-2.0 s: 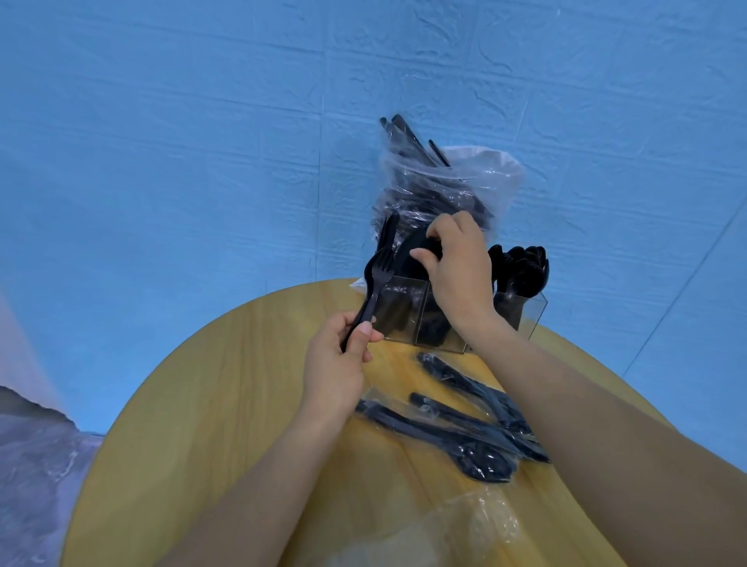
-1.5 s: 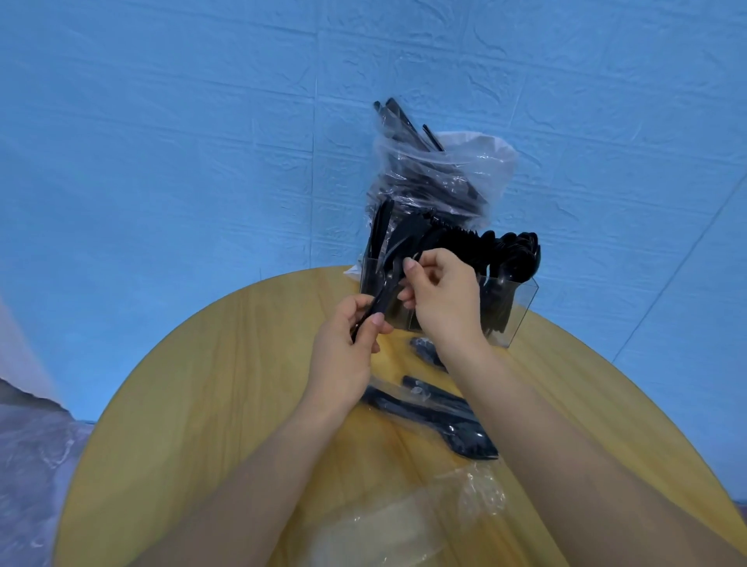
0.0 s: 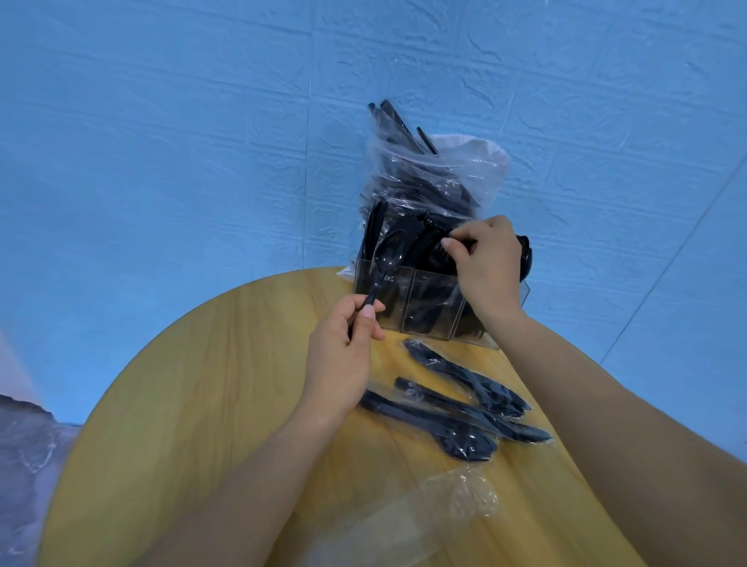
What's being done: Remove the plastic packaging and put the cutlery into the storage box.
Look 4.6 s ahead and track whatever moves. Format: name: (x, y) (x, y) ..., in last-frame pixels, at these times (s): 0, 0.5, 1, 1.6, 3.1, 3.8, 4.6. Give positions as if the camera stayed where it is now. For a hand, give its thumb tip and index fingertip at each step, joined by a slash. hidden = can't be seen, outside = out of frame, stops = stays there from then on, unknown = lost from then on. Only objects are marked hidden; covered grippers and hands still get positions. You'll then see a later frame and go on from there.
black plastic spoon: (381, 275) (391, 286) (473, 275) (579, 245) hidden hidden hidden
clear plastic cutlery wrapper: (427, 423) (427, 423) (427, 423) (427, 423) (413, 412) (412, 420) (419, 402)
left hand: (368, 301)/(388, 305) (381, 308)/(398, 311) (431, 296)/(449, 277) (473, 296)/(483, 262) (387, 383)/(394, 363) (392, 395)/(383, 363) (386, 368)/(384, 352)
right hand: (450, 233)/(450, 229) (416, 249)/(408, 250) (497, 264)/(490, 243) (603, 225)/(613, 226) (432, 394)/(435, 382) (437, 421)/(426, 406) (444, 420)/(443, 392)

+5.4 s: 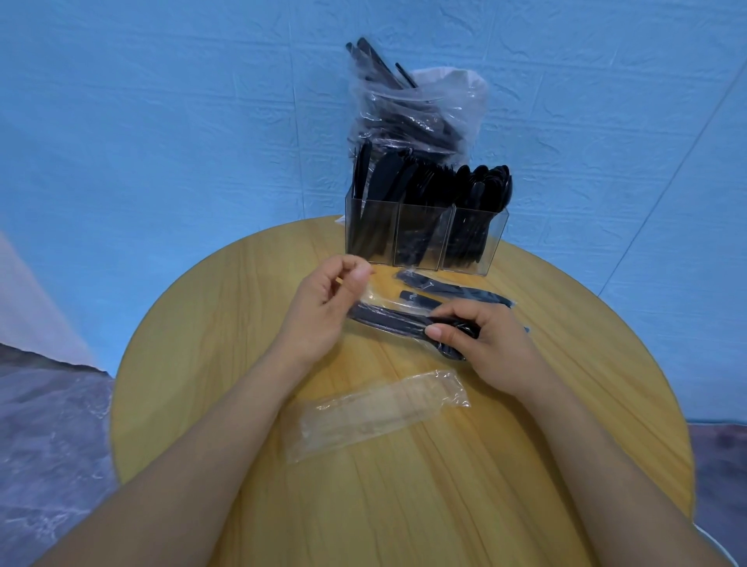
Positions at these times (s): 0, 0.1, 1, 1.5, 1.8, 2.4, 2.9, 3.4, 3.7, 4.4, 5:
clear plastic cutlery wrapper: (399, 321) (400, 324) (408, 308) (405, 305) (405, 300) (406, 304) (404, 296) (413, 291) (409, 292) (425, 289) (426, 291)
left hand: (364, 267)/(375, 280) (372, 280)/(374, 288) (373, 275)/(357, 283) (365, 267)/(357, 276) (356, 264)/(357, 274) (358, 269)/(351, 280) (342, 262)/(350, 278) (319, 250)/(312, 249) (355, 275)/(355, 274) (362, 284)/(370, 288) (369, 295)/(373, 287)
right hand: (424, 327)/(419, 323) (424, 328)/(419, 325) (426, 315)/(425, 308) (424, 315)/(422, 303) (427, 311)/(427, 304) (422, 317)/(429, 307) (432, 307)/(438, 310) (441, 304)/(446, 305) (439, 305)/(444, 304) (476, 277)/(503, 272) (482, 276)/(483, 280)

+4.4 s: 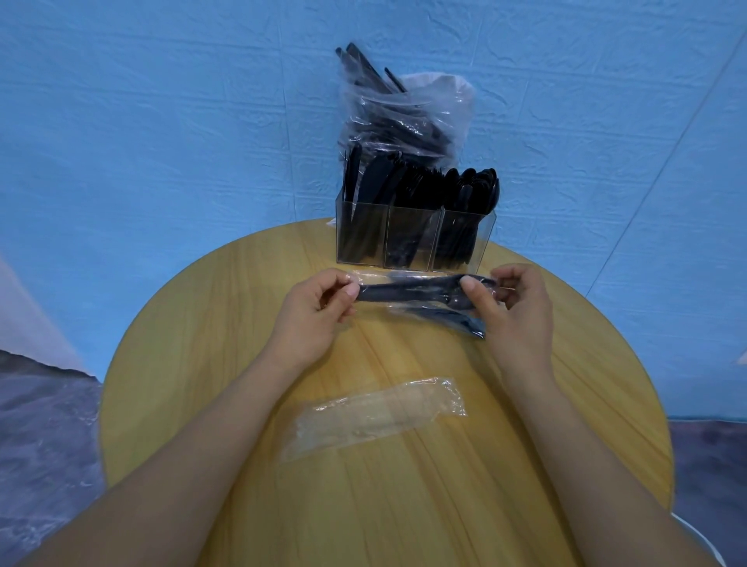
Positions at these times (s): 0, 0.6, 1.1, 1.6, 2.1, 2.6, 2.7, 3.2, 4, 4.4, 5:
clear plastic cutlery wrapper: (414, 290) (415, 292) (411, 300) (431, 279) (387, 365) stops
black plastic knife: hidden (399, 288) (391, 295) (337, 219) (390, 263) (382, 241) (380, 227) (436, 136) (371, 166) hidden hidden
black plastic fork: hidden hidden hidden (340, 227) (398, 270) (390, 262) (387, 248) (346, 184) (346, 195) (384, 224) (388, 225)
black plastic spoon: hidden hidden (409, 303) (338, 234) (402, 273) (392, 261) (389, 248) (331, 209) (335, 209) (376, 222) (372, 220)
left hand: (352, 286)/(360, 289) (359, 296)/(363, 288) (366, 307)/(371, 293) (300, 256)/(302, 253) (364, 273)/(366, 264) (367, 273)/(370, 265) (360, 260)/(361, 255) (312, 234)/(315, 226) (318, 236)/(325, 219) (352, 241)/(362, 228) (358, 239)/(379, 240)
right hand: (464, 278)/(490, 273) (469, 277)/(470, 281) (458, 286)/(455, 280) (506, 275)/(504, 271) (449, 247)/(453, 232) (424, 214)/(427, 221) (427, 197)/(430, 201) (475, 118)/(473, 115) (378, 155)/(375, 145) (399, 200)/(391, 201) (400, 209)/(397, 206)

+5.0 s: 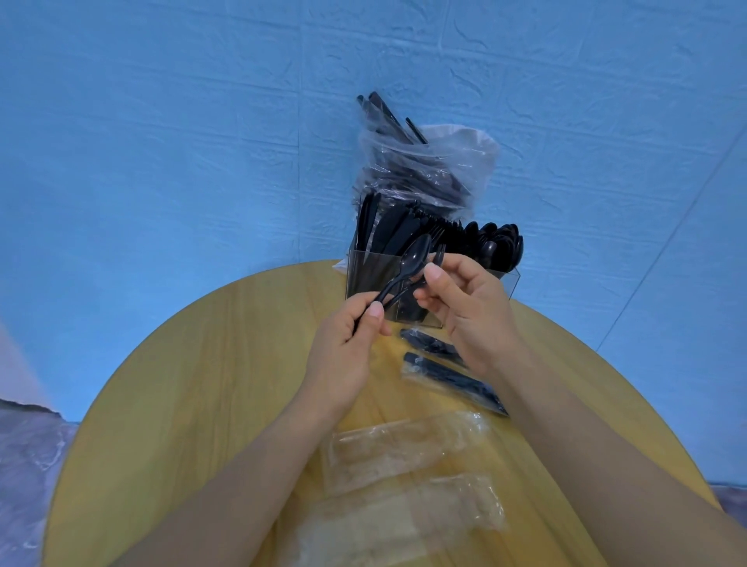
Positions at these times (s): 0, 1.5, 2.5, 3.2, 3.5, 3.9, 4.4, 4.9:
black plastic fork: (406, 281) hidden (435, 244) stops
black plastic spoon: (394, 281) (397, 281) (577, 231) (516, 260) (515, 268) stops
clear plastic cutlery wrapper: (455, 381) (455, 381) (455, 381) (455, 381) (455, 381) (442, 370) (438, 379) (428, 374)
left hand: (377, 299)/(401, 303) (385, 305)/(404, 298) (477, 296)/(489, 255) (469, 297)/(488, 255) (445, 327)/(455, 293) (390, 380)/(393, 353) (412, 361)/(421, 358) (393, 343)/(396, 348)
right hand: (425, 270)/(421, 265) (424, 248)/(413, 244) (619, 208)/(626, 201) (511, 270)/(513, 273) (480, 327)/(480, 329) (447, 381)/(456, 358) (444, 385)/(436, 365) (455, 371)/(452, 375)

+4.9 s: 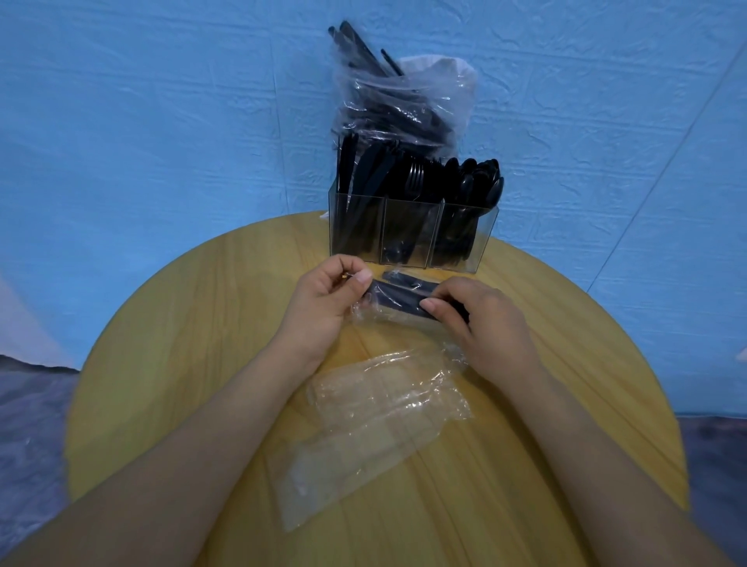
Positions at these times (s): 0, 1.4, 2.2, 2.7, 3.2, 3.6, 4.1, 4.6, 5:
clear plastic cutlery wrapper: (403, 302) (423, 281) (406, 301) (414, 283) (423, 285) (427, 287) (461, 277) (414, 311) (399, 326)
black plastic knife: hidden hidden hidden hidden (413, 276) (409, 277) (383, 272) (361, 231) (404, 272)
black plastic fork: hidden hidden hidden hidden hidden hidden (393, 281) (361, 240) (409, 285)
black plastic spoon: hidden hidden hidden hidden hidden hidden (399, 282) (364, 241) (413, 286)
left hand: (369, 274)/(370, 278) (327, 257)/(337, 269) (379, 284)/(379, 277) (355, 273)/(343, 266) (366, 279)/(373, 274) (367, 281)/(369, 273) (358, 278)/(362, 267) (323, 251)/(322, 242) (376, 280)/(380, 265)
right hand: (425, 295)/(428, 303) (451, 288)/(464, 295) (423, 303)/(436, 302) (476, 272)/(486, 277) (488, 271)/(486, 278) (486, 268)/(484, 263) (535, 266)/(527, 264) (480, 278)/(471, 293) (450, 248)/(450, 243)

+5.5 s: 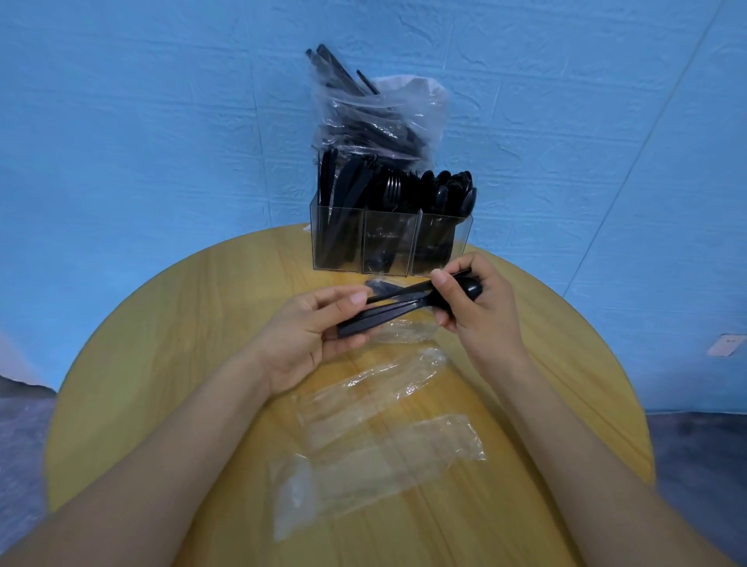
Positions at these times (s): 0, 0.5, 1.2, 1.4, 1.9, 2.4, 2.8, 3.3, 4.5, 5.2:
black plastic knife: (409, 290) (405, 241) (363, 160) (344, 177) hidden hidden hidden hidden hidden hidden
black plastic fork: (406, 306) (382, 261) (301, 203) (304, 207) (347, 215) (406, 234) (413, 232) (410, 174) (377, 183) hidden
black plastic spoon: (409, 309) (384, 263) (300, 208) (303, 212) (346, 218) (410, 243) (408, 241) (363, 226) (353, 219) (432, 235)
left hand: (364, 302)/(375, 291) (335, 276)/(338, 273) (279, 237)/(285, 235) (283, 240)/(289, 237) (319, 248)/(323, 240) (394, 249)/(406, 269) (387, 245)/(384, 261) (335, 241)/(342, 254) (331, 240)/(339, 250) (400, 250)/(416, 233)
right hand: (433, 269)/(444, 280) (456, 223)/(461, 205) (378, 140)/(385, 129) (351, 171)/(350, 159) (370, 178)/(369, 179) (424, 206)/(426, 207) (427, 188)/(432, 219) (457, 143)/(457, 140) (381, 180)/(379, 165) (444, 218)/(450, 213)

